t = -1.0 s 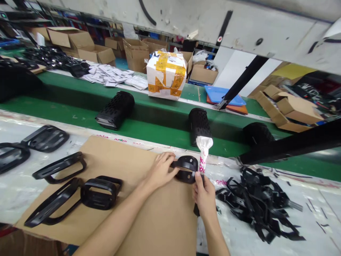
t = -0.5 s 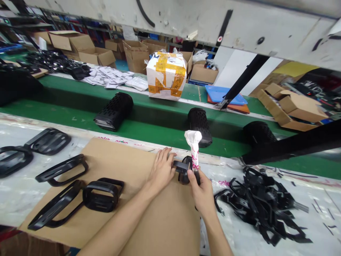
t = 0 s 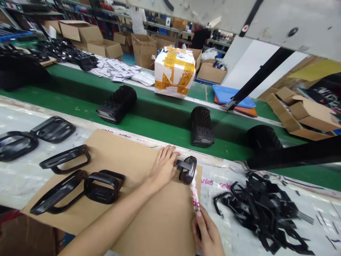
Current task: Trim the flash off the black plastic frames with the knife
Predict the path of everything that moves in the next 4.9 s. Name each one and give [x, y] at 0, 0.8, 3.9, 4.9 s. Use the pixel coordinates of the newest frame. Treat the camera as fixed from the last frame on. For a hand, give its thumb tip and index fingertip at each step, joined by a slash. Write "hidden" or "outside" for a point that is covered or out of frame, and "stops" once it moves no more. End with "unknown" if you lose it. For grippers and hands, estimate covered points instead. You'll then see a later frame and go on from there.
left hand: [172, 165]/[180, 155] [172, 164]/[179, 156] [181, 162]/[181, 161] [177, 153]/[179, 165]
right hand: [198, 209]/[191, 205] [192, 209]/[189, 204] [190, 163]/[190, 160] [194, 163]/[197, 158]

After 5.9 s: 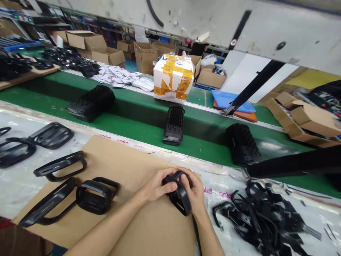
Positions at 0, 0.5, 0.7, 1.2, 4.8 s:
black plastic frame with loop handle: [178, 192] [177, 190] [179, 190] [200, 189] [171, 194]
left hand: [177, 183]/[175, 183] [178, 169]/[174, 179] [179, 168]/[174, 177] [174, 165]/[173, 172] [174, 165]/[179, 163]
right hand: [183, 174]/[178, 168] [183, 175]/[177, 167] [185, 174]/[179, 169] [195, 169]/[184, 169] [174, 175]/[174, 174]

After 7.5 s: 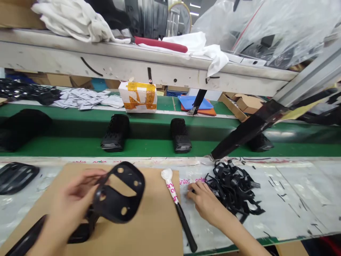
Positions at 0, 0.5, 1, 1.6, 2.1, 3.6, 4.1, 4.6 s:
black plastic frame with loop handle: [118, 193] [134, 189] [145, 187] [144, 174] [137, 170] [154, 180] stops
bent black plastic strip: [193, 189] [193, 189] [193, 189] [196, 190] [197, 167] [160, 167] [157, 167] [151, 165]
right hand: [202, 199]/[189, 197] outside/[135, 246] [156, 244]/[143, 237] [200, 191]/[193, 193] [197, 165]/[194, 165] [162, 168]/[160, 166] [162, 169]/[159, 170] [163, 167]/[160, 166]

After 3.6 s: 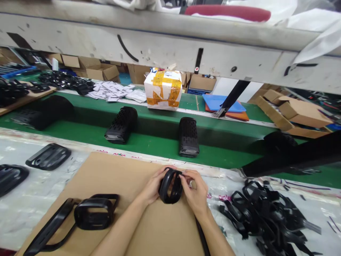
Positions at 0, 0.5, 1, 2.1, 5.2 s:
bent black plastic strip: [182, 175] [180, 174] [171, 171] hidden hidden
left hand: [172, 172]/[175, 169] [172, 171]/[174, 171] [169, 179]/[171, 172] [174, 172]/[175, 174] [164, 164]/[165, 176]
right hand: [183, 176]/[181, 174] [182, 177]/[179, 177] [184, 175]/[181, 172] [173, 188]/[179, 168] [172, 194]/[179, 164]

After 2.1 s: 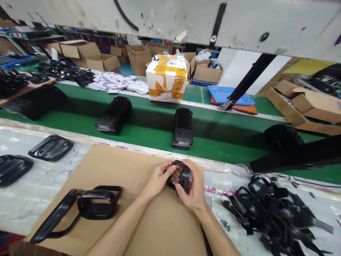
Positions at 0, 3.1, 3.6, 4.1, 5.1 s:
black plastic frame with loop handle: [180, 176] [177, 175] [171, 180] [171, 180] [174, 173]
left hand: [178, 166]/[178, 168] [168, 157]/[168, 170] [167, 156]/[160, 175] unknown
right hand: [177, 182]/[183, 162] [176, 188]/[183, 158] [168, 192]/[174, 162] [171, 193]/[175, 162] [177, 184]/[182, 161]

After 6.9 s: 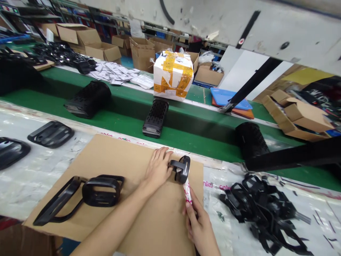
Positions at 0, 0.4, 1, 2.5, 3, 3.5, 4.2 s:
hammer with white-wrapped head and black grip: [191, 210] [189, 211] [185, 216] [202, 201] [193, 199] [203, 195] [209, 209]
black plastic frame with loop handle: [181, 169] [181, 169] [181, 171] hidden [174, 177] [191, 186] [187, 178]
right hand: [187, 200]/[185, 189] [187, 202]/[186, 189] [184, 202]/[186, 191] [187, 197]/[190, 187] [179, 197]/[181, 193] [199, 181]/[201, 193] [206, 195]/[199, 188]

